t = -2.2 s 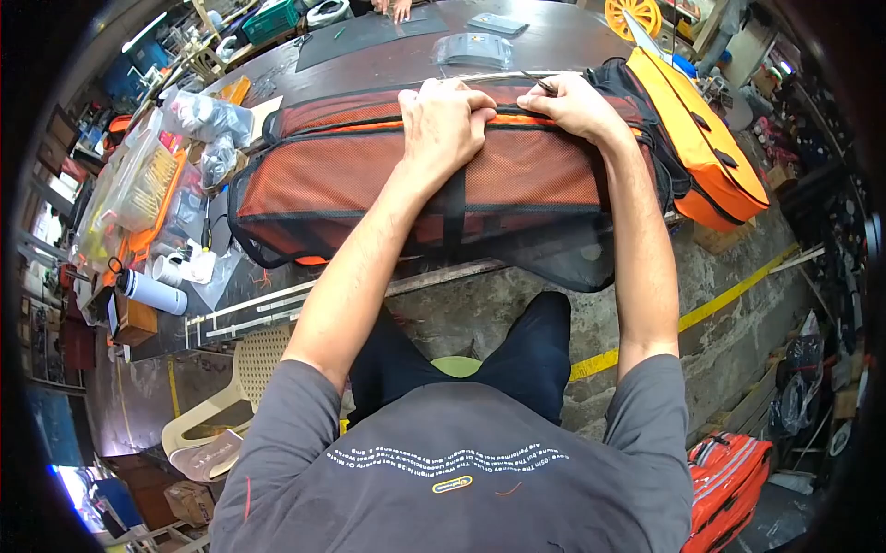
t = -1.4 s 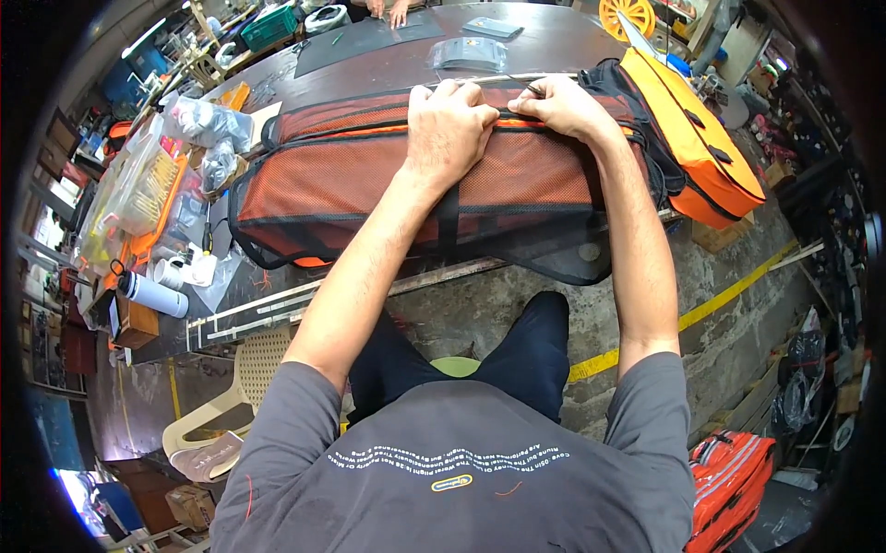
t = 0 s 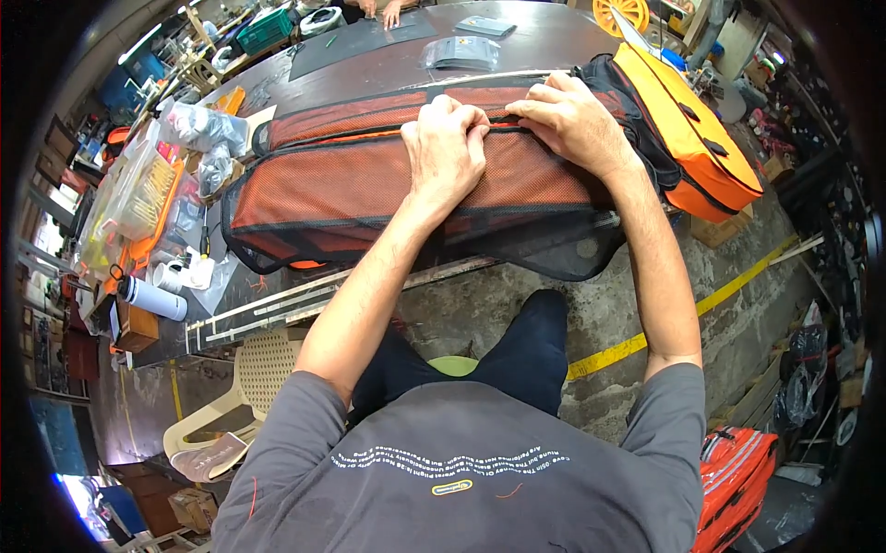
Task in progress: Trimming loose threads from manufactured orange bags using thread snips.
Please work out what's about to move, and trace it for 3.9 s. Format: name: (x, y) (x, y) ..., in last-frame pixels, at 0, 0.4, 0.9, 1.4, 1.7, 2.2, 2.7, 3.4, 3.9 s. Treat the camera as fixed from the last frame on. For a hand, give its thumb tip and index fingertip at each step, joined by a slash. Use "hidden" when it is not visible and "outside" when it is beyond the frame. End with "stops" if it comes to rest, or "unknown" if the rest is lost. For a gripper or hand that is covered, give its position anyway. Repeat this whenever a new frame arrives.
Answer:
long orange bag with black mesh: (432, 177) (432, 178) (433, 178) (433, 180) (433, 179) (434, 176) (438, 194) (429, 200) (428, 184)
metal thread snips: hidden hidden hidden hidden hidden (506, 189) (512, 227) (500, 205) (472, 132)
left hand: (482, 126)/(479, 121) (479, 126)/(478, 120) (451, 142)/(447, 139) (453, 141)/(452, 135) (438, 143)/(436, 154) (421, 172)/(415, 158) (449, 136)/(447, 126) (334, 214)/(321, 178) (351, 210)/(347, 203)
right hand: (522, 124)/(512, 109) (518, 123)/(508, 109) (493, 130)/(482, 113) (492, 130)/(475, 114) (490, 136)/(481, 116) (491, 185)/(494, 163) (500, 217)/(501, 199) (484, 193)/(483, 168) (455, 138)/(472, 127)

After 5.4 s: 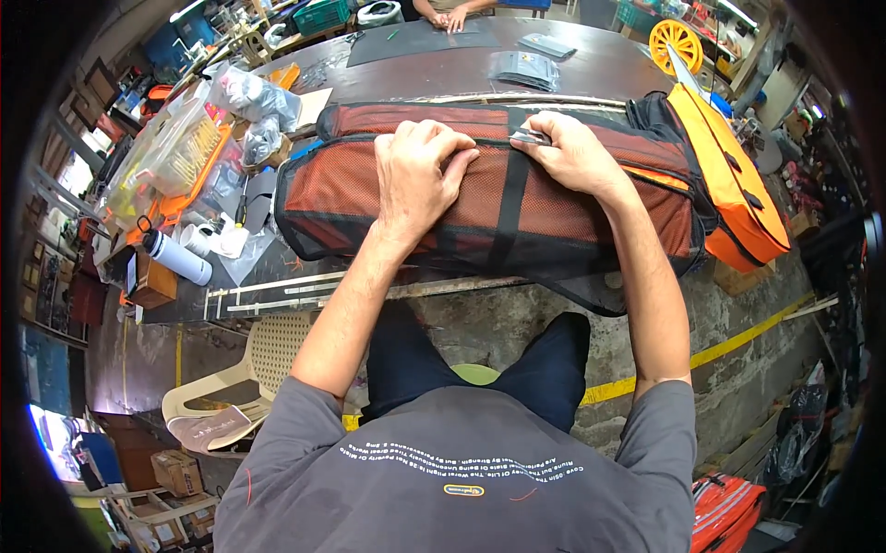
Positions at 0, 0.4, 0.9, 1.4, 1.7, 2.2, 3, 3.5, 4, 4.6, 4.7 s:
left hand: (475, 154)/(468, 148) (482, 147)/(481, 145) (486, 158)/(475, 156) (487, 147)/(474, 150) (487, 144)/(475, 148) (489, 142)/(478, 144) (486, 141)/(477, 142) (489, 140)/(480, 142) (468, 126)/(462, 135) (449, 130)/(447, 129) (449, 131)/(447, 130)
right hand: (512, 139)/(526, 140) (511, 139)/(529, 142) (512, 154)/(533, 161) (523, 154)/(542, 123) (521, 160)/(533, 148) (519, 158)/(531, 145) (515, 161)/(527, 147) (516, 159)/(527, 142) (507, 155)/(518, 139) (486, 152)/(501, 137) (487, 153)/(502, 139)

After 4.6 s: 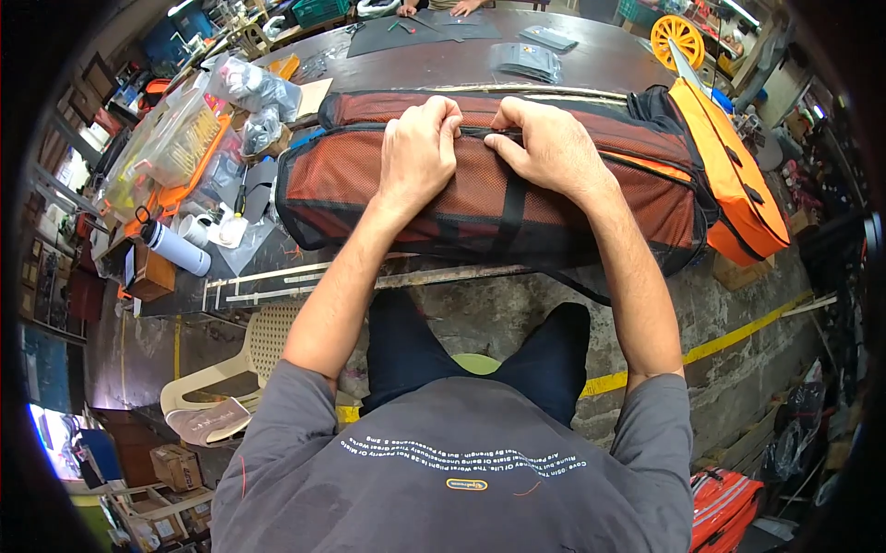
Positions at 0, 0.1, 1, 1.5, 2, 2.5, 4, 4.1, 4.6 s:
metal thread snips: hidden hidden hidden (512, 120) (527, 124) (532, 111) (578, 200) (578, 203) (581, 194)
left hand: (453, 116)/(452, 115) (454, 118)/(451, 116) (457, 117)/(454, 117) (456, 118)/(454, 121) (482, 143)/(479, 134) (483, 145)/(480, 139) (483, 168)/(473, 165) (484, 164)/(475, 157) (495, 202)/(495, 187)
right hand: (491, 138)/(506, 124) (491, 140)/(506, 126) (491, 137)/(504, 121) (498, 129)/(510, 108) (516, 135)/(529, 132) (519, 120)/(535, 123) (561, 186)/(568, 181) (561, 188)/(568, 184) (567, 182)/(569, 172)

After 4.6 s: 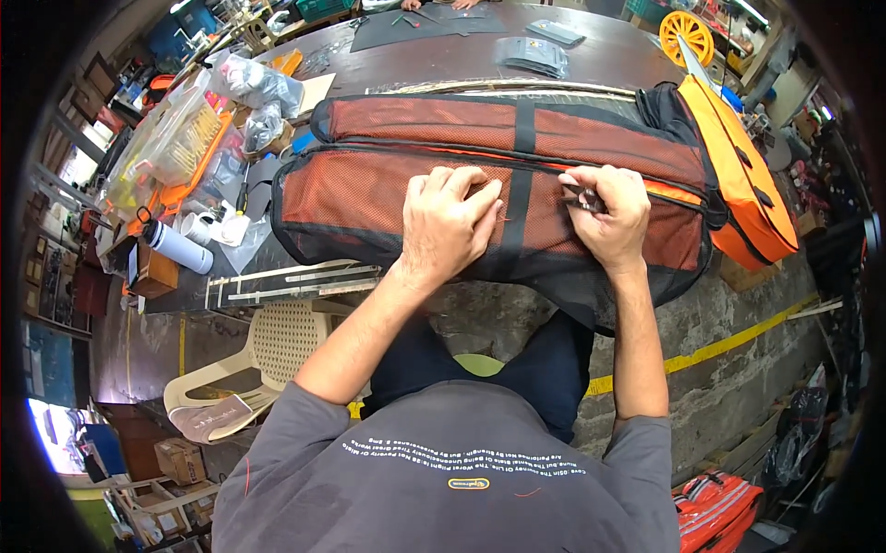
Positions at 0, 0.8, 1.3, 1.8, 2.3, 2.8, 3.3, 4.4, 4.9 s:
long orange bag with black mesh: (504, 194) (499, 184) (501, 198) (498, 200) (498, 206) (502, 207) (504, 205) (518, 201) (528, 213)
metal thread snips: (584, 198) (559, 141) (544, 162) (550, 150) (547, 145) (543, 143) (583, 135) (673, 195) (721, 282)
left hand: (495, 205)/(495, 189) (490, 177)/(487, 173) (500, 214)/(499, 209) (482, 234)/(486, 192) (507, 173)/(505, 161) (512, 192)/(504, 192) (519, 189)/(513, 175) (513, 184)/(520, 164) (534, 191)/(535, 181)
right hand: (570, 185)/(572, 174) (542, 146)/(554, 140) (520, 180)/(533, 190) (522, 160)/(532, 174) (522, 159)/(527, 170) (519, 160)/(523, 169) (553, 135)/(558, 151) (651, 188)/(668, 174) (715, 253)/(721, 261)

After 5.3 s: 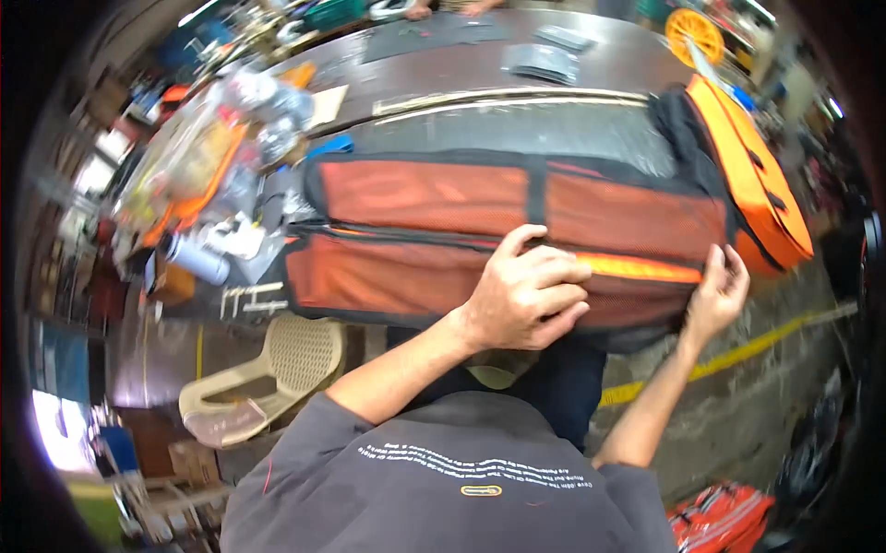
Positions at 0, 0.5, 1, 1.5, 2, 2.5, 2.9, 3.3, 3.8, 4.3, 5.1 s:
long orange bag with black mesh: (515, 246) (481, 243) (492, 246) (496, 257) (504, 242) (514, 239) (509, 240) (509, 235) (507, 205) (504, 201) (510, 230)
metal thread snips: hidden hidden hidden hidden hidden (704, 274) (697, 277) (643, 280) (612, 224) (610, 236) (603, 289)
left hand: (572, 302)/(574, 291) (278, 262)/(277, 253) (318, 258)/(300, 247) (340, 242)/(335, 261) (335, 225)/(338, 210) (332, 180)/(319, 154) (528, 275)/(539, 248) (526, 257)/(543, 251) (545, 226)/(555, 220) (578, 215)/(577, 204) (561, 272)/(569, 261)
right hand: (714, 249)/(724, 248) (719, 242)/(725, 247) (729, 269)/(731, 271) (724, 276)/(728, 276) (714, 269)/(725, 268) (670, 261)/(692, 244) (668, 257)/(684, 270) (625, 250)/(610, 269) (587, 205)/(590, 238) (594, 216)/(587, 233) (575, 286)/(579, 311)

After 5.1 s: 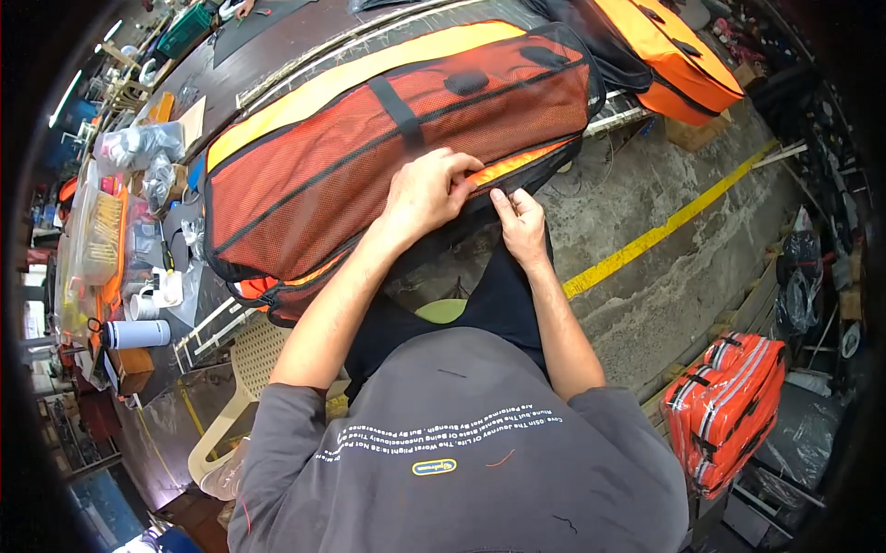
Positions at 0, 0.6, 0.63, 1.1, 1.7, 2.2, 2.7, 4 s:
long orange bag with black mesh: (399, 159) (399, 163) (398, 163) (397, 165) (400, 163) (396, 166) (385, 168) (348, 162)
metal thread snips: (521, 183) (529, 221) (527, 221) (519, 212) (512, 205) (511, 204) hidden (339, 160)
left hand: (467, 181)/(472, 167) (476, 190)/(473, 185) (474, 190)/(469, 186) (480, 192)/(484, 181) (478, 190)/(474, 183) (450, 182)/(452, 172) (305, 201)/(292, 196) (295, 264)/(278, 258)
right hand: (492, 191)/(506, 214) (515, 215)/(526, 202) (513, 216)/(525, 203) (505, 207)/(514, 203) (498, 203)/(508, 196) (495, 199)/(508, 200) (450, 213)/(464, 226) (325, 169)/(335, 155)

